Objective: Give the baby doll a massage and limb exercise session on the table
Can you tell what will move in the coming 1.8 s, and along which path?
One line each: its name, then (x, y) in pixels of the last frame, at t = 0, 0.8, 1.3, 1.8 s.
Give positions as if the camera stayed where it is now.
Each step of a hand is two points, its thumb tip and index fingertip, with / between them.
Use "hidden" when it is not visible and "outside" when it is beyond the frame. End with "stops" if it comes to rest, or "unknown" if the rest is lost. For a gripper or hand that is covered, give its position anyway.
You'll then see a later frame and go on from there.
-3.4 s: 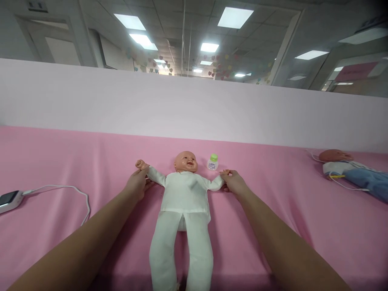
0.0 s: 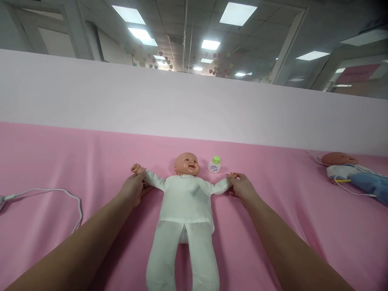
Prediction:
right hand: (227, 176)/(232, 174) (205, 197)/(195, 185) (225, 179)/(231, 168) (226, 179)/(232, 168)

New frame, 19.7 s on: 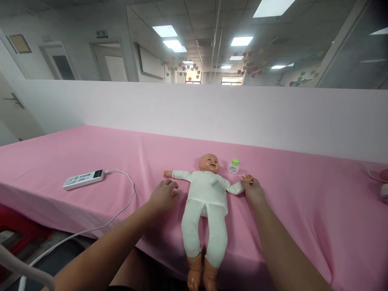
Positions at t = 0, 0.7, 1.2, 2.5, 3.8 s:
baby doll in white outfit: hidden (205, 201) (203, 200) (210, 198) (214, 194)
left hand: (176, 192)/(178, 189) (178, 181)/(171, 174) (175, 190)/(174, 184) (170, 234)/(167, 215) (187, 212)/(177, 196)

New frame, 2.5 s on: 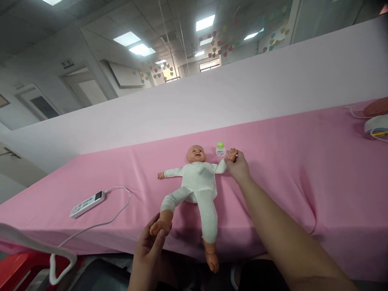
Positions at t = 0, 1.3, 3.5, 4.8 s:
left hand: (163, 229)/(161, 214) (171, 207)/(163, 195) (183, 236)/(176, 216) (174, 244)/(171, 227)
right hand: (226, 159)/(232, 149) (226, 155)/(225, 157) (215, 163)/(218, 152) (230, 159)/(236, 154)

